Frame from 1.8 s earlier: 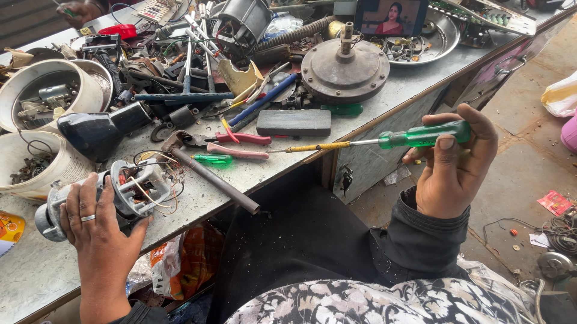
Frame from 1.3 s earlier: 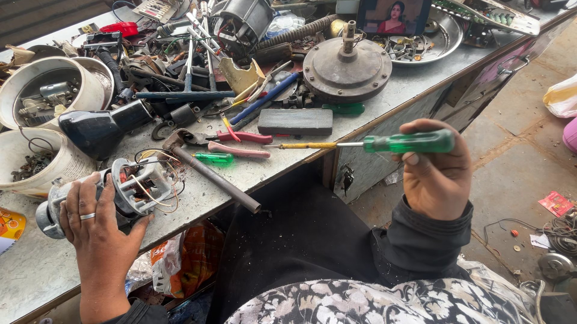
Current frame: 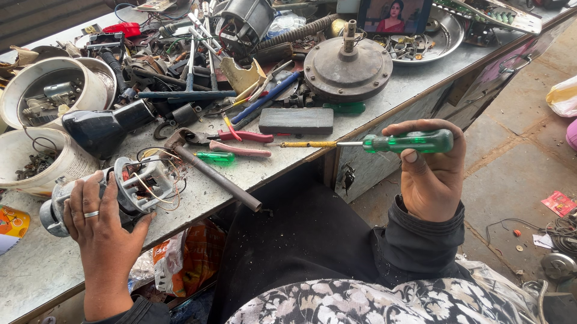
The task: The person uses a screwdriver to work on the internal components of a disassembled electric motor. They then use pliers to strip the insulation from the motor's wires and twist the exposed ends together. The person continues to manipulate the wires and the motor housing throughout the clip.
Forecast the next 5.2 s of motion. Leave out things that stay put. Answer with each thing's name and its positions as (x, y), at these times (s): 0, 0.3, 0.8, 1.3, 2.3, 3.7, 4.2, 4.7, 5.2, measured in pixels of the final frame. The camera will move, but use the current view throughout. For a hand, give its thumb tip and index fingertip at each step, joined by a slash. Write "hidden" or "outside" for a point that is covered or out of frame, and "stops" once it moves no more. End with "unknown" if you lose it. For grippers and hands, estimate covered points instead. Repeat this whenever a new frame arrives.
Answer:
long green-handled screwdriver with yellow shaft: (359, 144) (358, 145) (356, 145) (332, 144) hidden (325, 166) (308, 122) (252, 133) (52, 213)
grey electric motor with loose wires: (108, 195) (108, 195) (108, 193) (103, 197) (97, 198) (106, 193) (92, 200) stops
left hand: (155, 219)/(116, 180) (156, 219)/(116, 180) (157, 214)/(116, 178) (148, 214)/(103, 183) (122, 206)/(91, 178) (166, 202)/(109, 173) (131, 196)/(90, 177) (141, 198)/(83, 176) (151, 200)/(75, 174)
right hand: (407, 154)/(425, 129) (405, 155)/(424, 129) (403, 155)/(421, 131) (384, 145)/(376, 133) unknown

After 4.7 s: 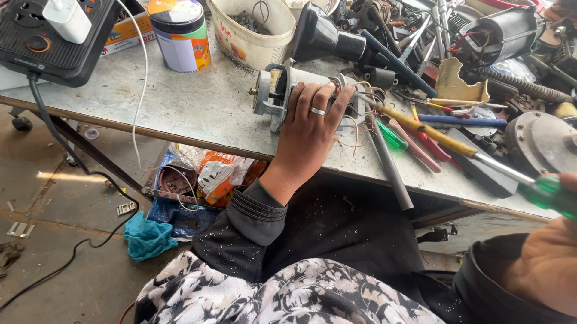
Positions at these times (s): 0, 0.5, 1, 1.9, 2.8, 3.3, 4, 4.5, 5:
long green-handled screwdriver with yellow shaft: (491, 163) (456, 123) (400, 22) (345, 1) (353, 30) (355, 14) outside outside (359, 2)
metal hammer with dark handle: (386, 157) (386, 157) (386, 157) (386, 157) (381, 147) (391, 140) (454, 127) (480, 139) (460, 146)
left hand: (338, 129)/(351, 83) (344, 138)/(347, 77) (373, 88)/(389, 72) (362, 63)/(369, 50) (364, 57)/(369, 48) (369, 60)/(374, 53) (365, 49)/(370, 41) (357, 44)/(360, 38) (363, 51)/(364, 45)
right hand: (572, 225)/(563, 202) (514, 143)/(518, 105) outside (346, 164)/(343, 132) (382, 187)/(397, 157) (406, 176)/(413, 148) (465, 189)/(464, 160) (477, 211)/(460, 168) (442, 205)/(441, 169)

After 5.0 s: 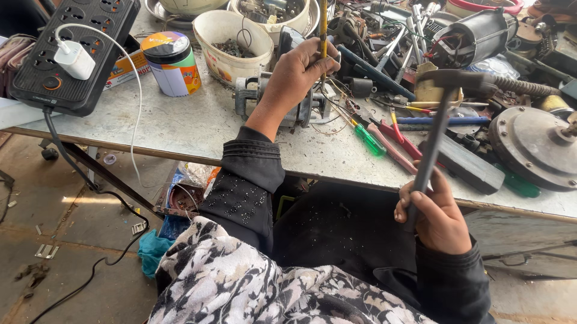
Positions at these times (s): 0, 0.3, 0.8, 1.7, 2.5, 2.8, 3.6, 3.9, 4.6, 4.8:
long green-handled screwdriver with yellow shaft: (324, 18) (323, 19) (331, 7) outside (327, 13) (336, 10) (327, 4) (330, 9) outside outside
metal hammer with dark handle: (434, 140) (379, 150) (421, 126) hidden hidden hidden hidden (519, 11) (373, 122) (374, 121)
left hand: (333, 60)/(334, 55) (332, 57)/(332, 51) (337, 60)/(338, 54) (341, 63)/(344, 54) (336, 57)/(342, 51) (339, 63)/(343, 57) (335, 59)/(341, 51) (333, 65)/(339, 54) (292, 28)/(296, 23) (268, 31)/(268, 20)
right hand: (418, 196)/(417, 162) (390, 194)/(392, 166) (412, 184)/(425, 150) (519, 5)/outside (478, 21)/(489, 6) (478, 17)/(487, 10) (477, 18)/(485, 28) (506, 31)/(505, 25) (393, 139)/(377, 117) (386, 146)/(379, 122)

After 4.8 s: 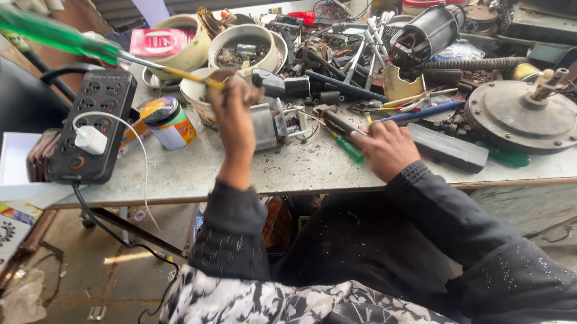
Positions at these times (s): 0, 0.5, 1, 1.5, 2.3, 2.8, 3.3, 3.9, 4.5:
long green-handled screwdriver with yellow shaft: (144, 63) (237, 103) (239, 110) (239, 89) (294, 29) (300, 20) (281, 34) (290, 39) (286, 40)
grey electric motor with loose wires: (263, 124) (278, 125) (276, 128) (277, 126) (271, 129) (269, 130) stops
metal hammer with dark handle: (350, 130) (369, 140) stops
left hand: (232, 84)/(231, 75) (233, 135)/(225, 121) (234, 142)/(230, 130) (234, 136)/(229, 126) (292, 62)/(299, 47) (301, 50)/(308, 40) (286, 61)/(291, 49) (294, 68)/(299, 56) (293, 68)/(292, 56)
right hand: (364, 149)/(352, 130) (311, 139)/(318, 114) (311, 131)/(318, 130) (316, 132)/(319, 123) (309, 136)/(310, 115) stops

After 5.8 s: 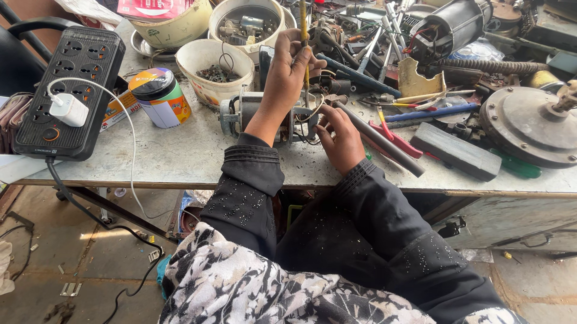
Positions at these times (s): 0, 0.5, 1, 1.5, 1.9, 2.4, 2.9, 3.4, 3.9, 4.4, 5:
long green-handled screwdriver with yellow shaft: (303, 18) (296, 20) (303, 20) (303, 24) (303, 27) (297, 30) (328, 40) (303, 23) (311, 25) (311, 25) (312, 18)
metal hammer with dark handle: (377, 138) (377, 138) (377, 138) (377, 138) (377, 138) (377, 138) (377, 138) (377, 138) (377, 138) (362, 123) (375, 92)
left hand: (306, 49)/(306, 36) (303, 47)/(301, 35) (308, 48)/(306, 40) (304, 46)/(305, 39) (306, 48)/(304, 36) (302, 45)/(300, 32) (320, 63)/(320, 56) (306, 52)/(307, 43) (312, 55)/(317, 42) (312, 55)/(321, 43) (312, 56)/(320, 49)
right hand: (315, 129)/(320, 108) (315, 130)/(319, 108) (315, 131)/(319, 110) (313, 130)/(316, 112) (313, 130)/(316, 110) (313, 130)/(316, 110) (313, 130)/(317, 111) (314, 131)/(317, 112) (314, 130)/(318, 113) (363, 130)/(369, 115) (382, 110)/(384, 89)

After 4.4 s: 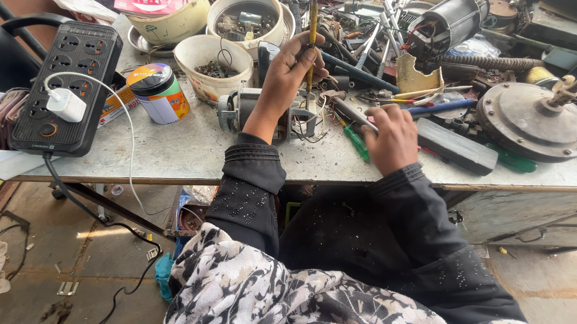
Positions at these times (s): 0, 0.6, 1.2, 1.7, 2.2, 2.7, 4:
long green-handled screwdriver with yellow shaft: (313, 22) (314, 15) (319, 17) (320, 26) (298, 15) (285, 9) (265, 19)
metal hammer with dark handle: (362, 121) (376, 89) hidden hidden (368, 98) (387, 122) (387, 122)
left hand: (313, 52)/(322, 40) (313, 52)/(321, 45) (317, 57)/(324, 51) (317, 60)/(324, 53) (302, 47)/(309, 39) (290, 40)/(295, 31) (269, 28)/(276, 16)
right hand: (363, 127)/(370, 113) (382, 108)/(384, 87) (477, 5)/outside (445, 37)/(435, 15) (381, 110)/(365, 90) (327, 143)/(324, 115) (305, 123)/(313, 87)

